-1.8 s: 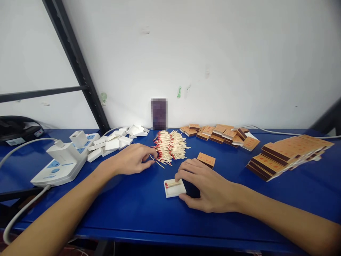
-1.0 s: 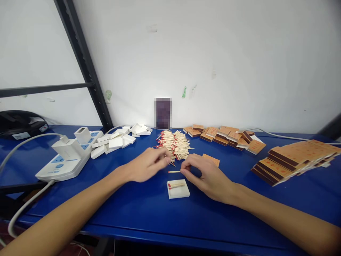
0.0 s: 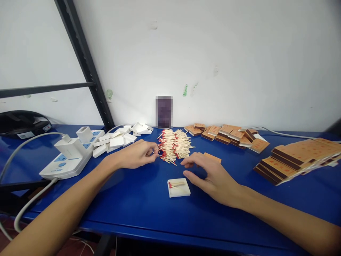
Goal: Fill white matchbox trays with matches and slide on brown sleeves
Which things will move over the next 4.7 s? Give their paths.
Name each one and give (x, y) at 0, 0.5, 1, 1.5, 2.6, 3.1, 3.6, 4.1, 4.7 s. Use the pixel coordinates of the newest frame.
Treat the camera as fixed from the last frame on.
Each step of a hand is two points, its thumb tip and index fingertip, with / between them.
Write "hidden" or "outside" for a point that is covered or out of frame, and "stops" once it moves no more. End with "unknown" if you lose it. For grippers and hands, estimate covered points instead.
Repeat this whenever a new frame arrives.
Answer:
red-tipped match: (158, 155) (161, 160) (184, 161) (177, 168) hidden hidden hidden hidden hidden
red-tipped match: hidden hidden hidden hidden (152, 160) (169, 163) (177, 175) (179, 191) hidden
red-tipped match: hidden hidden hidden hidden hidden hidden hidden (178, 170) (179, 180)
left hand: (156, 156)/(154, 159) (159, 159)/(154, 161) (186, 162)/(180, 168) (161, 152)/(159, 156) (153, 155)/(150, 150) (167, 164)/(162, 166) (175, 176)/(171, 176) (178, 173)/(176, 170) (166, 166)/(164, 163)
right hand: (186, 172)/(182, 168) (189, 169)/(185, 170) (183, 165)/(183, 161) (180, 172)/(174, 173) (185, 170)/(179, 166) (181, 170)/(178, 165) (183, 175)/(185, 178) (188, 175)/(188, 174) (187, 181)/(185, 183)

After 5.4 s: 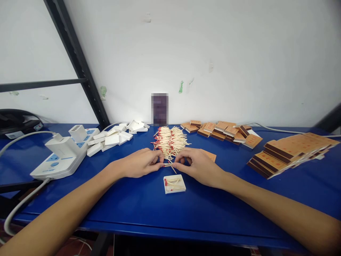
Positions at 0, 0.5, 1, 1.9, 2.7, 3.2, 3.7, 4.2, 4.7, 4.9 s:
red-tipped match: hidden hidden hidden (172, 170) (176, 161) (173, 170) (175, 182) hidden hidden hidden
left hand: (164, 164)/(162, 166) (164, 166)/(161, 167) (163, 166)/(161, 167) (167, 173)/(165, 171) (176, 164)/(172, 167) (167, 169)/(167, 168) (162, 171)/(163, 173) stops
right hand: (173, 163)/(176, 166) (181, 163)/(181, 168) (182, 165)/(183, 170) (183, 173)/(184, 178) (178, 161)/(179, 162) (178, 172)/(174, 174) (179, 185)/(173, 181) (181, 196)/(173, 185) (180, 190)/(174, 185) (179, 201)/(172, 186)

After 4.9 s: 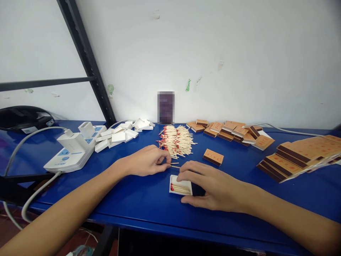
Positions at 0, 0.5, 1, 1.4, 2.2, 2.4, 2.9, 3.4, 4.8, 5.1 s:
red-tipped match: (175, 167) (179, 167) (180, 187) (180, 187) hidden hidden hidden hidden hidden hidden
red-tipped match: (174, 163) (174, 163) (174, 163) (178, 164) (181, 179) hidden hidden hidden hidden hidden
small bunch of matches: hidden hidden hidden hidden hidden hidden (179, 164) (185, 180) hidden hidden
red-tipped match: hidden hidden hidden hidden hidden hidden hidden hidden (173, 162) (181, 171)
left hand: (168, 168)/(166, 169) (173, 167)/(169, 169) (168, 164)/(166, 165) (173, 164)/(167, 168) (168, 157)/(166, 157) (168, 157)/(166, 157) (172, 166)/(169, 166) (175, 184)/(175, 183) (165, 164)/(163, 165) (170, 175)/(169, 176)
right hand: (185, 200)/(178, 184) (185, 168)/(186, 172) (189, 190)/(192, 185) (188, 188)/(188, 177) (186, 156)/(188, 160) (186, 156)/(187, 159) (186, 157)/(187, 160) (190, 164)/(192, 169) (188, 173)/(193, 178) (190, 172)/(194, 177)

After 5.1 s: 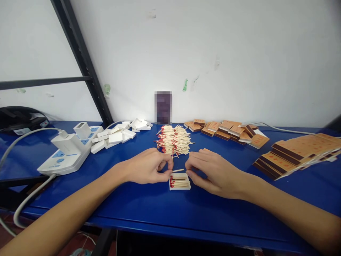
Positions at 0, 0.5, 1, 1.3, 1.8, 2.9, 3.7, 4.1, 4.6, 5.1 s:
small bunch of matches: hidden hidden hidden (173, 161) (173, 162) (170, 166) (181, 182) hidden hidden hidden
left hand: (168, 175)/(167, 176) (164, 157)/(164, 158) (169, 161)/(167, 161) (168, 160)/(166, 162) (169, 160)/(166, 162) (162, 168)/(161, 169) (170, 161)/(171, 161) (167, 157)/(165, 157) (165, 152)/(164, 153) (170, 177)/(170, 177)
right hand: (188, 172)/(191, 177) (184, 183)/(177, 174) (185, 174)/(171, 169) (186, 165)/(171, 168) (187, 167)/(175, 170) (178, 156)/(181, 158) (176, 155)/(181, 158) (180, 155)/(182, 157) (185, 157)/(188, 157) (186, 156)/(188, 159)

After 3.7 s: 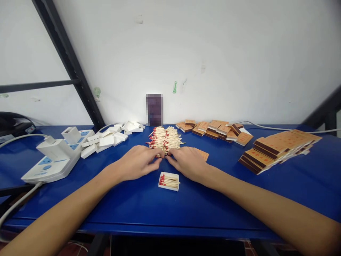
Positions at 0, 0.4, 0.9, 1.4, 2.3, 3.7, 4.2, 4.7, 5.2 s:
red-tipped match: hidden hidden (168, 161) (168, 161) hidden (172, 170) (172, 166) hidden hidden
left hand: (160, 162)/(161, 162) (158, 158)/(157, 158) (156, 154)/(155, 155) (160, 178)/(160, 178) (164, 193)/(161, 176) (155, 160)/(167, 165) (155, 157)/(155, 157) (155, 157)/(154, 159) (157, 161)/(156, 163)
right hand: (167, 156)/(173, 158) (171, 156)/(174, 158) (175, 157)/(178, 158) (176, 157)/(178, 160) (179, 183)/(181, 186) (176, 167)/(172, 168) (174, 164)/(180, 170) (174, 169)/(176, 175) (171, 163)/(169, 164)

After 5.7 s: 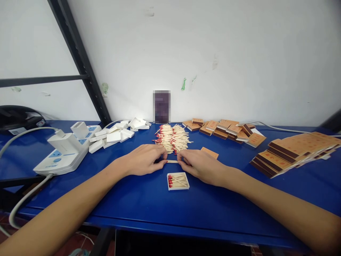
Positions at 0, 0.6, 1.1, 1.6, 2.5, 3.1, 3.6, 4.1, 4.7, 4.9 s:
small bunch of matches: (172, 161) (172, 162) (177, 178) hidden hidden hidden hidden hidden hidden hidden
red-tipped match: hidden hidden (171, 155) (174, 162) hidden hidden hidden hidden hidden hidden
red-tipped match: hidden hidden hidden hidden (173, 160) (176, 176) hidden hidden hidden hidden
red-tipped match: hidden hidden hidden hidden hidden hidden hidden (168, 155) (179, 174) hidden
left hand: (165, 162)/(164, 162) (162, 160)/(161, 162) (164, 156)/(162, 160) (166, 162)/(165, 165) (164, 160)/(161, 162) (163, 158)/(163, 160) (162, 154)/(162, 154) (162, 154)/(161, 156) (168, 177)/(167, 177) (173, 166)/(170, 167)
right hand: (181, 162)/(182, 166) (181, 162)/(183, 166) (184, 173)/(190, 177) (183, 163)/(184, 166) (183, 162)/(184, 166) (190, 183)/(190, 184) (182, 182)/(179, 177) (184, 163)/(183, 167) (188, 154)/(186, 157) (186, 159)/(183, 162)

